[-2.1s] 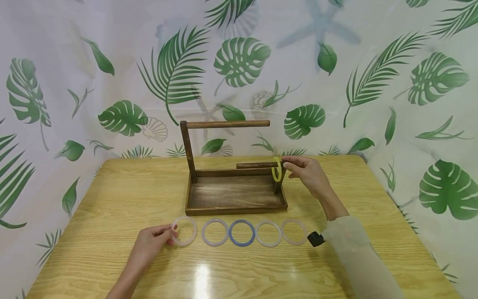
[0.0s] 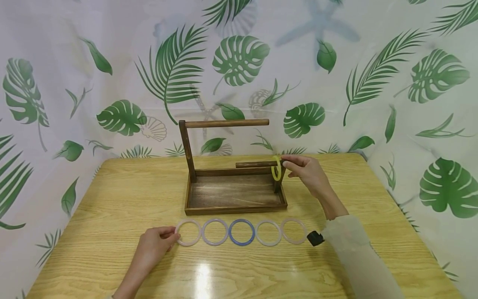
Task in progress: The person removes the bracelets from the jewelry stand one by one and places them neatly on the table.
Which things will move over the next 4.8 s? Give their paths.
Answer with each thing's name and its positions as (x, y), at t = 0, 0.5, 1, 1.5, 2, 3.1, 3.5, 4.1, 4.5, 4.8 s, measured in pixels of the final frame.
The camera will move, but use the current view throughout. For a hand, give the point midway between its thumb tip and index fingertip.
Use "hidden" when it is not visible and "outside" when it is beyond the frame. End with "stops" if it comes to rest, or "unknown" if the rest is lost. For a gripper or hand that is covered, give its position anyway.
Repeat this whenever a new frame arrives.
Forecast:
left hand: (190, 226) (189, 224) (192, 214) (198, 206) (213, 198) (245, 185) (254, 182) (267, 178) (272, 176) (276, 175)

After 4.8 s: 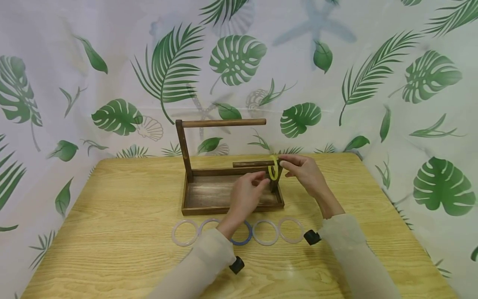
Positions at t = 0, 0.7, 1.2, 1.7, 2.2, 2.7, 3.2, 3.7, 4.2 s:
left hand: (273, 174) (278, 173) (280, 173) (282, 172) (282, 173) (278, 171) (274, 170) stops

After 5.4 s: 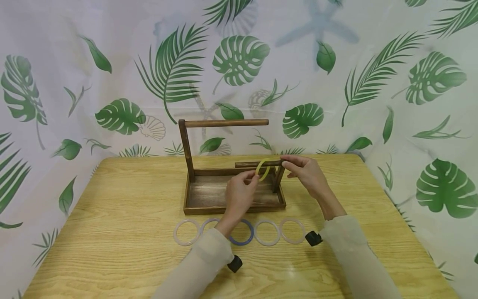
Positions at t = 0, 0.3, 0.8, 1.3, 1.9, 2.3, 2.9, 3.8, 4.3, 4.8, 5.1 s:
yellow bracelet: (263, 169) (262, 170) (257, 170) (253, 171) (251, 171) (248, 171) (245, 171) (233, 173) (224, 175) (217, 177) (212, 178)
left hand: (264, 172) (263, 172) (259, 172) (255, 171) (252, 171) (250, 171) (247, 171) (236, 172) (226, 173) (219, 174) (213, 176)

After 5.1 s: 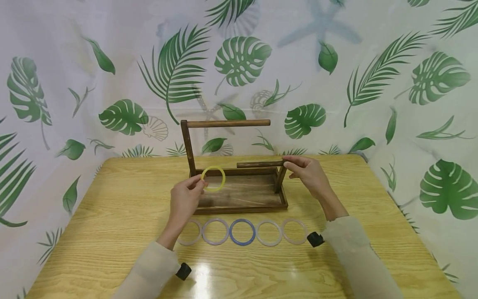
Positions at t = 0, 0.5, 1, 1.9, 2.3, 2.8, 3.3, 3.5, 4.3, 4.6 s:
yellow bracelet: (214, 179) (201, 181) (191, 183) (175, 185) (170, 189) (165, 195) (162, 200) (160, 202) (156, 210) (154, 213)
left hand: (215, 176) (203, 178) (193, 181) (179, 184) (174, 187) (170, 190) (166, 196) (165, 197) (160, 204) (157, 207)

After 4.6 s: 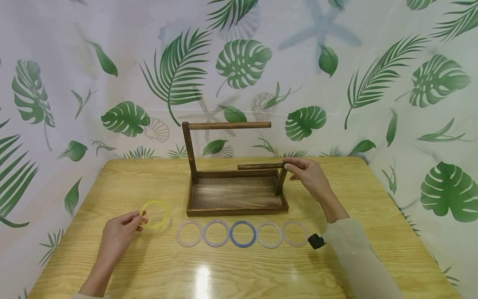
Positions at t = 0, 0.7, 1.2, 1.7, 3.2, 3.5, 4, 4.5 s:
yellow bracelet: (155, 214) (153, 223) (155, 227) (157, 230) (159, 231) (160, 232) stops
left hand: (158, 209) (157, 215) (160, 219) (163, 223) (164, 223) (164, 223) (166, 225) (167, 227)

